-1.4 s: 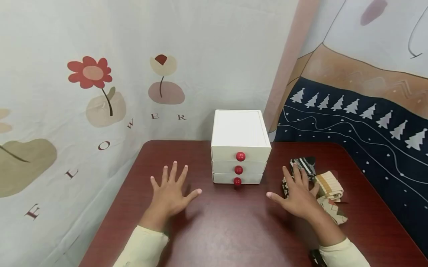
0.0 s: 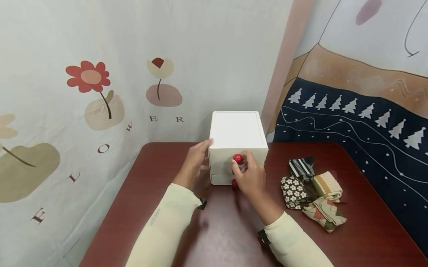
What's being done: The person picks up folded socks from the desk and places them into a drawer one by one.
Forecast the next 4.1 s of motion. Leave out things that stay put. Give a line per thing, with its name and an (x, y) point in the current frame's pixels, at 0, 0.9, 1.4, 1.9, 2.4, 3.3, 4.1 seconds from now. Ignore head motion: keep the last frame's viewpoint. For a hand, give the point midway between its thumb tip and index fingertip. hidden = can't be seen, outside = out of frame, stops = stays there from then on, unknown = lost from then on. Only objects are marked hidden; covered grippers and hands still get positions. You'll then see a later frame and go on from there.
white drawer with red knob: (238, 156) (238, 167) (239, 173) stops
right hand: (231, 159) (231, 173) (233, 180) (233, 184) (264, 180) (285, 188) (284, 193)

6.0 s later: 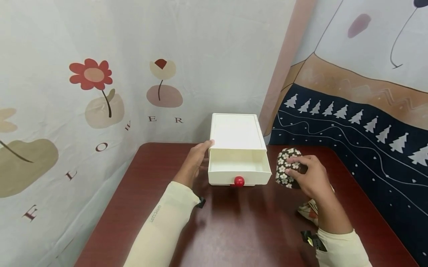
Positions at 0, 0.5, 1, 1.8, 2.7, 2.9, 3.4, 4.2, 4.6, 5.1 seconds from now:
dark floral folded socks: (289, 168) (289, 149) (262, 144) (229, 152) (221, 158) (221, 159) (220, 162) (223, 161) stops
right hand: (282, 167) (281, 150) (256, 146) (222, 154) (216, 166) (216, 165) (217, 165) (223, 163) (236, 159) (256, 157)

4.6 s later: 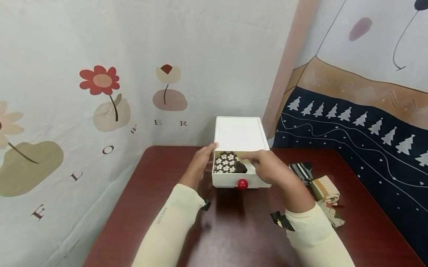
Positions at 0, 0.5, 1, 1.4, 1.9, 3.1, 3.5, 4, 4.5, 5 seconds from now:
beige argyle folded socks: (332, 216) (332, 216) (332, 216) (332, 216) (332, 216) (325, 219) (323, 219) (319, 208) (314, 192) (307, 177)
right hand: (240, 161) (259, 159) (282, 165) (299, 172) (314, 191) (314, 215) (314, 214) (307, 204) (304, 185) (299, 167)

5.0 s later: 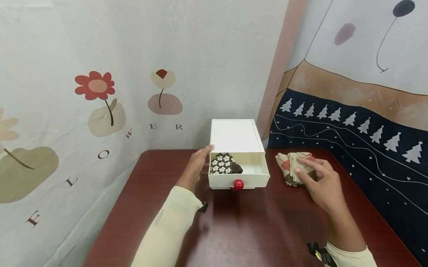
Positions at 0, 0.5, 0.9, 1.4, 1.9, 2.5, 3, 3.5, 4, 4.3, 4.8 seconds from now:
beige argyle folded socks: (295, 168) (277, 159) (265, 156) (250, 158) (247, 159) stops
right hand: (293, 165) (274, 154) (262, 151) (248, 157) (244, 158) (241, 160) (236, 161) (238, 161) (242, 163) (238, 173) (233, 185)

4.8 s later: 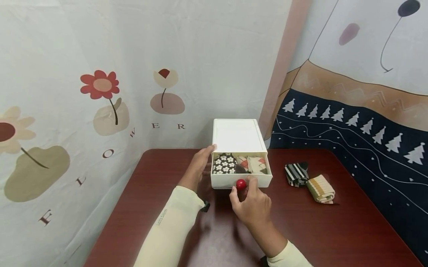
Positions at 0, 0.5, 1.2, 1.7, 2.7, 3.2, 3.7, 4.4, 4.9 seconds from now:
white drawer with red knob: (241, 179) (241, 179) (240, 173) (240, 166) (239, 159) stops
white drawer with red knob: hidden hidden hidden (233, 174) (233, 174) (233, 174) (239, 173) (239, 179) (239, 186)
right hand: (235, 184) (235, 186) (234, 179) (233, 170) (233, 162) (234, 166) (230, 177) (231, 184) (232, 193)

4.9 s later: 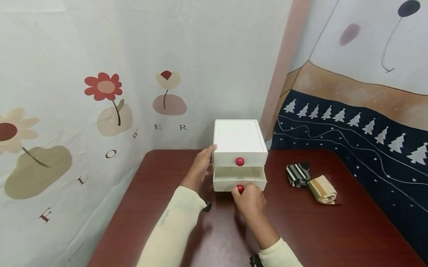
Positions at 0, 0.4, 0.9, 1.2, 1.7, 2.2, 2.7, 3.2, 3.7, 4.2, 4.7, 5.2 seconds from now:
cream and mustard folded socks: (322, 190) (322, 190) (322, 190) (322, 190) (322, 190) (322, 190) (322, 190) (321, 186) (320, 186) (319, 187) (320, 185) (319, 177)
right hand: (233, 193) (233, 196) (234, 201) (235, 202) (250, 208) (291, 199) (311, 190) (317, 187) (317, 186) (316, 186) (316, 184) (314, 178)

